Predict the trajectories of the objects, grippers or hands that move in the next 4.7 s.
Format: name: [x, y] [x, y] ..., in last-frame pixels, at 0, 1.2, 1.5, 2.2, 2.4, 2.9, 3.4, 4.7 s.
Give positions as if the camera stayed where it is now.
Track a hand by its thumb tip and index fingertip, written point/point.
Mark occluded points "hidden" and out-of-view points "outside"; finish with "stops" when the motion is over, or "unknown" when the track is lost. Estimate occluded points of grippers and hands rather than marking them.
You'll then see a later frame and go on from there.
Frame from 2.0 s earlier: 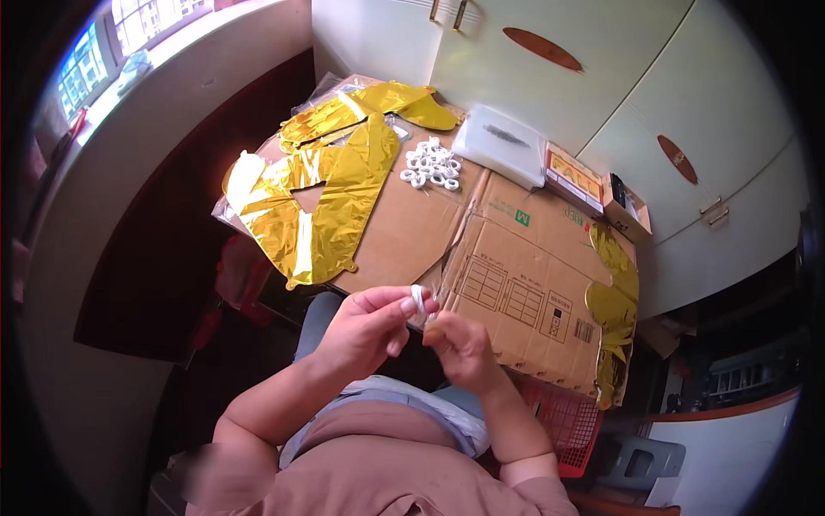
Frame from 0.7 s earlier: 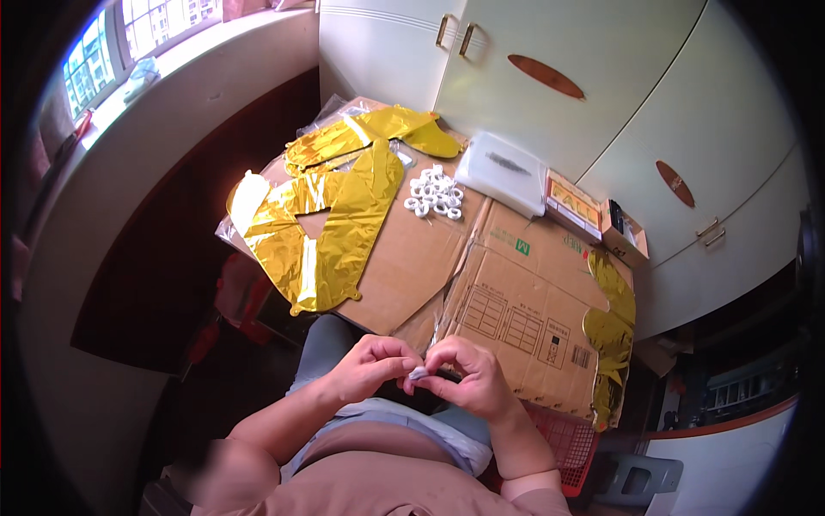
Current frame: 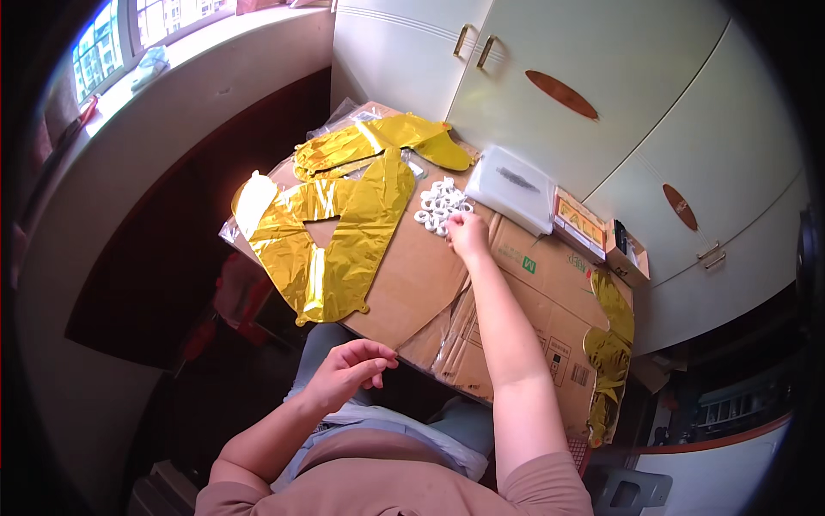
white ribbon: [451, 222] [467, 231] stops
white ribbon: hidden [387, 407] [410, 408] [425, 430] [433, 440] [469, 428] [468, 391] [460, 413]
left hand: [382, 360]/[391, 353] [368, 399]/[369, 397] [407, 410]/[406, 408] [420, 425]/[422, 421] [425, 452]/[422, 455] [438, 447]/[446, 448] [458, 405]/[472, 413] [447, 426]/[463, 424]
right hand: [448, 221]/[449, 221] [407, 407]/[408, 406] [414, 405]/[416, 405] [440, 424]/[439, 420] [439, 435]/[444, 434] [495, 407]/[493, 412] [446, 409]/[446, 417] [458, 378]/[460, 380]

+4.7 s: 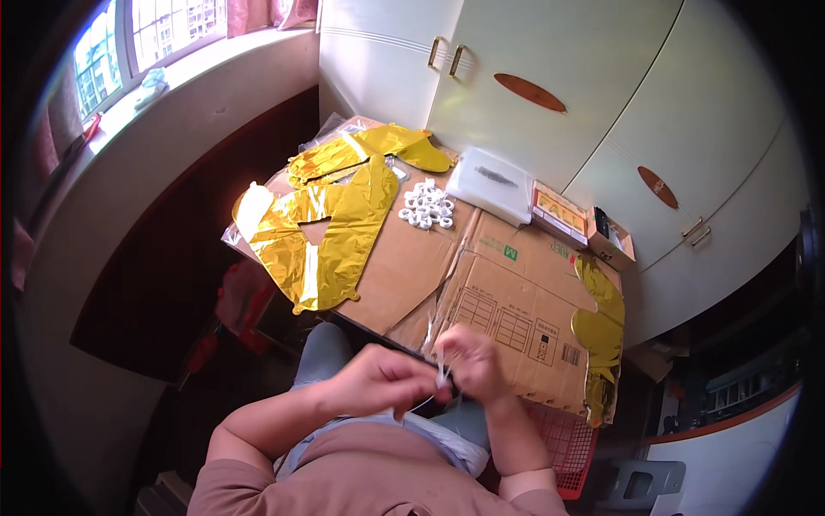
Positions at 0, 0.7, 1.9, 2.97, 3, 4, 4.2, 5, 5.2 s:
white ribbon: [442, 378] [418, 310] [429, 328] [420, 329] [420, 330] [423, 369] [420, 367] [412, 323] [394, 305]
left hand: [429, 388]/[444, 387] [414, 327]/[430, 327] [418, 342]/[435, 336] [413, 341]/[428, 328] [411, 342]/[426, 327] [426, 382]/[428, 386] [422, 382]/[423, 388] [403, 330]/[416, 318] [395, 317]/[395, 296]
right hand: [438, 348]/[441, 350] [419, 398]/[424, 399] [427, 373]/[429, 379] [422, 355]/[425, 352] [421, 357]/[425, 353] [433, 381]/[433, 374] [439, 378]/[442, 361] [423, 336]/[430, 330] [410, 317]/[412, 311]

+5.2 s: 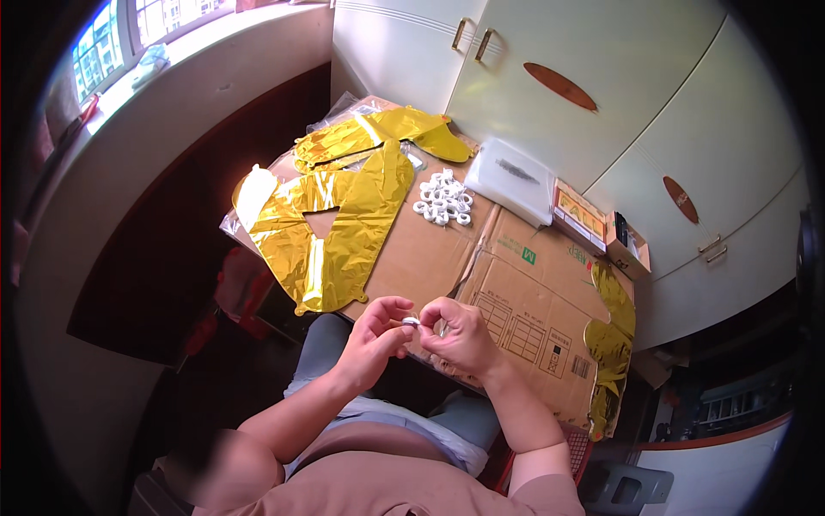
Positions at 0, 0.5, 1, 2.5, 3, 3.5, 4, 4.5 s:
white ribbon: [411, 322] [425, 271] [469, 221] stops
white ribbon: hidden hidden hidden hidden [423, 374] [442, 392] [421, 370] [446, 367]
left hand: [408, 327]/[409, 302] [378, 294]/[384, 277] [364, 368]/[374, 356] [449, 395]/[448, 391] [416, 338]/[429, 342] [429, 408]/[436, 409] [411, 343]/[423, 342] [413, 363]/[419, 357]
right hand: [424, 327]/[427, 321] [434, 270]/[434, 269] [477, 234]/[481, 229] [447, 404]/[416, 391] [413, 414]/[415, 411] [448, 380]/[453, 385] [416, 423]/[422, 425] [477, 360]/[478, 367]

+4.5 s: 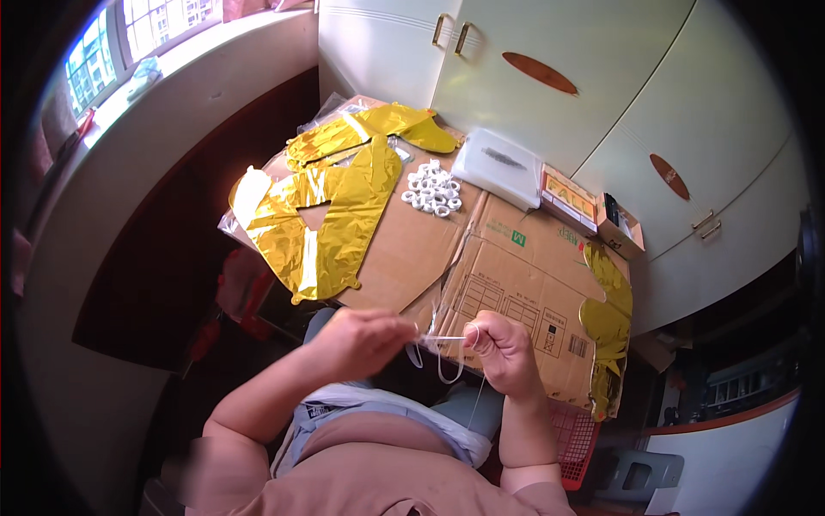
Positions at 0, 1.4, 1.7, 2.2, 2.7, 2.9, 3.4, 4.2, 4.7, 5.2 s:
white ribbon: [436, 342] [367, 280] [462, 411] [441, 397] [433, 364] [419, 330] [438, 367] [436, 329] [416, 348] [418, 353]
left hand: [404, 340]/[410, 334] [363, 284]/[369, 272] [411, 444]/[420, 442] [422, 409]/[432, 409] [417, 370]/[430, 368] [408, 333]/[422, 328] [424, 368]/[439, 371] [423, 345]/[443, 328] [403, 341]/[409, 350] [408, 351]/[415, 356]
right hand: [465, 331]/[467, 340] [435, 433]/[431, 433] [534, 329]/[526, 333] [469, 328]/[464, 332] [447, 361]/[447, 362] [420, 394]/[418, 394] [432, 350]/[433, 357] [436, 356]/[438, 358] [427, 377]/[423, 370] [422, 370]/[425, 352]

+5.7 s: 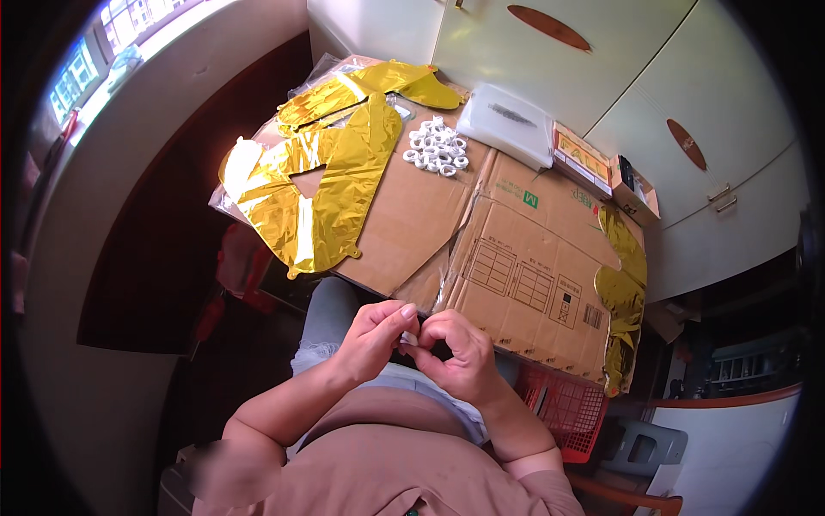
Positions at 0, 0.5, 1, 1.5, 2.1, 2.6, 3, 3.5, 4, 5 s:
white ribbon: [409, 338] [435, 284] [424, 269] [435, 178] stops
left hand: [407, 304]/[413, 332] [423, 311]/[431, 298] [410, 267]/[416, 258] [374, 281]/[379, 270] [345, 318]/[351, 311] [352, 348]/[354, 343] [337, 349]/[340, 343] [351, 355]/[352, 351] [348, 354]/[350, 350] [395, 371]/[396, 364]
right hand: [415, 347]/[427, 340] [446, 290]/[448, 288] [430, 276]/[437, 274] [448, 167]/[446, 165] [457, 242]/[454, 237] [390, 363]/[391, 361] [359, 363]/[362, 360] [375, 341]/[375, 348] [393, 365]/[395, 368] [404, 362]/[406, 363]

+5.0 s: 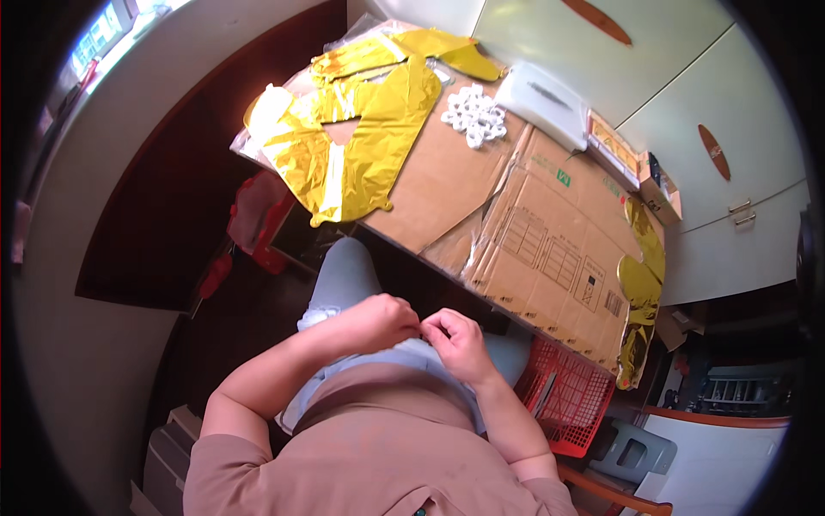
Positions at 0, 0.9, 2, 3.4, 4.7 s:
white ribbon: [421, 330] [458, 319] [463, 329] [496, 335] [490, 249]
left hand: [415, 336]/[416, 329] [454, 265]/[477, 274] [449, 331]/[466, 336] [485, 344]/[499, 349] [483, 259]/[501, 256]
right hand: [425, 327]/[427, 328] [467, 320]/[471, 319] [472, 304]/[474, 308] [503, 282]/[498, 286] [503, 277]/[504, 284]

